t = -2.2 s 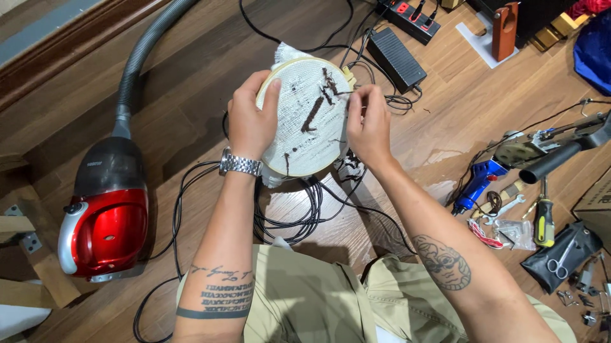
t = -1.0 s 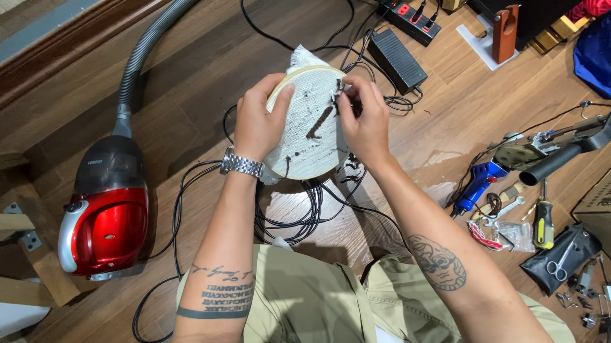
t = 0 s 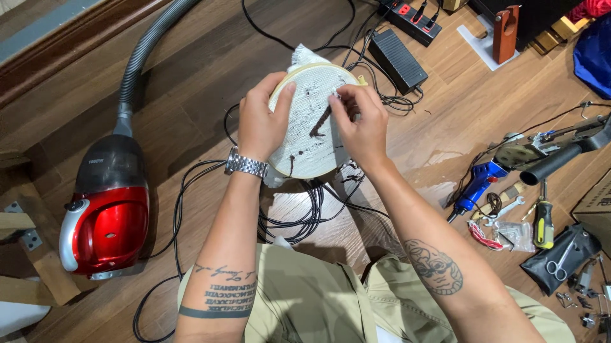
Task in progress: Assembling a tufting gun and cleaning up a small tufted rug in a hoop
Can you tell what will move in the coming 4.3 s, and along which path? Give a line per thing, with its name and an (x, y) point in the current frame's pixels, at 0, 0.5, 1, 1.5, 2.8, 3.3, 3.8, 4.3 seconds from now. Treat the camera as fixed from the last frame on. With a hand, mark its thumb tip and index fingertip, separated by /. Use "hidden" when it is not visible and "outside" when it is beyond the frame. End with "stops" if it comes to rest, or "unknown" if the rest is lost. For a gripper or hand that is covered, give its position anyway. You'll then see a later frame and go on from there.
right hand: (330, 97)/(338, 92) (333, 96)/(340, 92) (350, 97)/(352, 95) (339, 102)/(344, 99) (345, 101)/(347, 101) (346, 99)/(347, 96) (351, 99)/(351, 98) (358, 101)/(354, 100)

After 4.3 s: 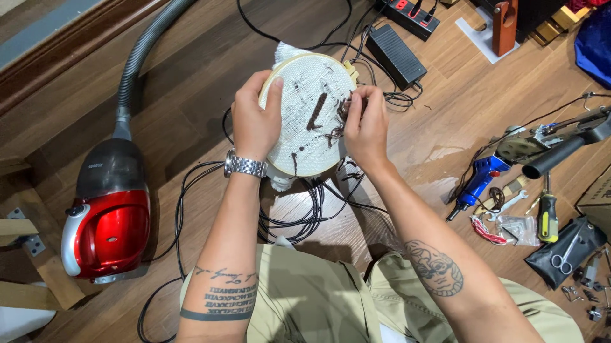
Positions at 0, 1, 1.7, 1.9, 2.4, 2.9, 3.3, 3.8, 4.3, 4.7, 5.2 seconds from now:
yellow embroidery hoop with white cloth: (306, 114) (296, 104) (293, 98) (296, 98) (295, 96) (293, 95) (291, 93) (287, 91) (289, 92) (287, 101) (283, 105)
bunch of dark brown yarn scraps: (347, 109) (341, 129) (331, 136) (328, 139) (321, 145) (330, 136) (302, 147) (350, 137) (363, 130) (359, 128) (353, 125)
left hand: (277, 79)/(281, 74) (262, 76)/(262, 69) (257, 72)/(257, 66) (261, 72)/(261, 67) (258, 70)/(258, 65) (254, 69)/(254, 63) (253, 69)/(252, 64) (247, 67)/(246, 60) (245, 70)/(244, 63) stops
right hand: (355, 97)/(351, 96) (321, 127)/(326, 111) (294, 142)/(294, 135) (294, 140)/(294, 136) (310, 139)/(310, 133) (314, 130)/(313, 129) (288, 149)/(290, 136) (352, 125)/(352, 121) (350, 124)/(349, 122) (353, 111)/(350, 101) (334, 122)/(338, 119)

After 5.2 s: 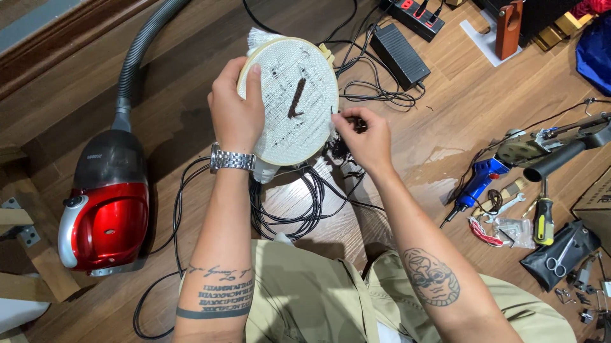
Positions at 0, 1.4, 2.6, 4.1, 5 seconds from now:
yellow embroidery hoop with white cloth: (288, 101) (296, 116) (296, 111) (296, 108) (299, 98)
bunch of dark brown yarn scraps: (357, 124) (328, 100) (355, 99) (365, 100) (320, 124)
left hand: (252, 67)/(252, 61) (276, 78)/(278, 71) (271, 74)/(269, 67) (269, 74)/(269, 65) (257, 68)/(260, 65)
right hand: (338, 120)/(341, 117) (319, 96)/(321, 96) (338, 91)/(342, 95) (352, 94)/(353, 93) (308, 119)/(311, 117)

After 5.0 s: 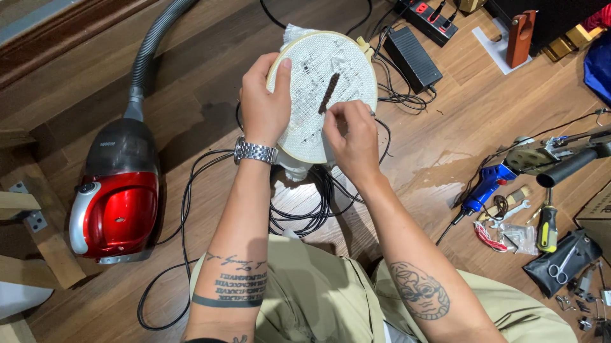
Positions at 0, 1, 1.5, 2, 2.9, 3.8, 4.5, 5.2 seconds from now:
yellow embroidery hoop with white cloth: (322, 96) (328, 95) (330, 95) (332, 91) (339, 90) (346, 88) (343, 88) (346, 98)
bunch of dark brown yarn scraps: (341, 123) (347, 121) (345, 120) (363, 118) (356, 111) (362, 107) (366, 106) (352, 111)
left hand: (284, 64)/(285, 61) (287, 63)/(288, 58) (292, 66)/(295, 61) (298, 67)/(298, 59) (308, 69)/(305, 58) (319, 72)/(314, 59) (315, 73)/(312, 58) (317, 78)/(315, 68)
right hand: (329, 117)/(332, 115) (338, 111)/(338, 110) (324, 114)/(336, 106) (349, 109)/(351, 111) (339, 100)/(344, 101) (347, 94)/(348, 96) (352, 91)/(352, 92) (362, 96)/(361, 100)

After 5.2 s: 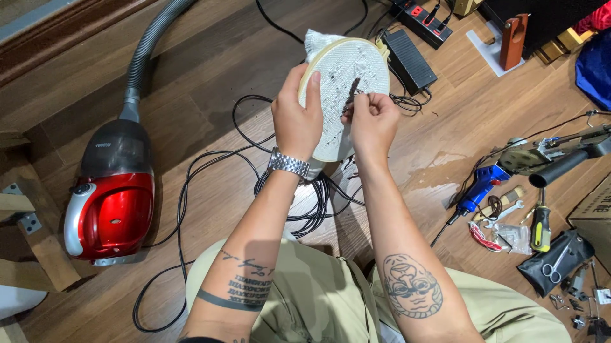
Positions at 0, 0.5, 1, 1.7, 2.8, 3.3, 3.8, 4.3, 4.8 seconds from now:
yellow embroidery hoop with white cloth: (344, 98) (354, 95) (350, 96) (353, 96) (356, 97) stops
bunch of dark brown yarn scraps: (349, 111) (370, 99) (370, 103) (362, 101) (369, 104) (369, 99) (372, 101) (362, 98) (364, 100)
left hand: (315, 78)/(313, 68) (335, 83)/(329, 69) (326, 77)/(322, 67) (327, 77)/(323, 67) (333, 80)/(329, 68) (321, 77)/(322, 68) (333, 79)/(328, 69) (323, 77)/(322, 66) (330, 76)/(326, 65)
right hand: (360, 96)/(358, 100) (358, 93)/(358, 95) (361, 87)/(364, 87) (378, 89)/(371, 92) (367, 81)/(371, 79) (389, 85)/(381, 85) (367, 81)/(368, 80) (377, 84)/(374, 83) (381, 82)/(374, 82)

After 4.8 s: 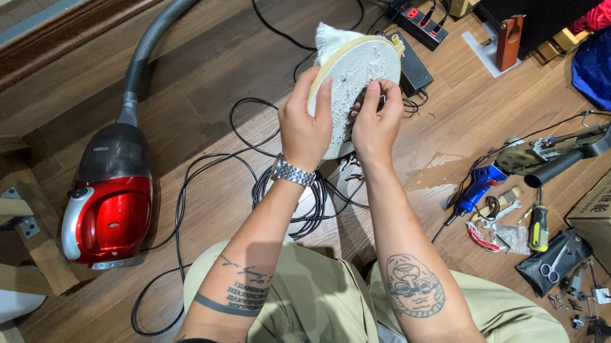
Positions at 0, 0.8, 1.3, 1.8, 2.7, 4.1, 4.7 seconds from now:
yellow embroidery hoop with white cloth: (353, 95) (352, 93) (352, 92) (350, 91) (349, 88) (341, 86) (341, 85)
bunch of dark brown yarn scraps: (361, 103) (359, 103) (364, 103) (369, 102) (359, 107) (346, 121) (344, 132)
left hand: (327, 80)/(323, 69) (324, 80)/(320, 68) (328, 82)/(323, 69) (328, 81)/(322, 69) (322, 78)/(318, 67) (313, 79)/(306, 64) (312, 78)/(305, 64)
right hand: (377, 85)/(371, 85) (374, 89)/(367, 92) (367, 84)/(362, 88) (359, 87)/(358, 89) (366, 93)/(356, 100) (354, 101)/(353, 98) (347, 108)/(345, 110)

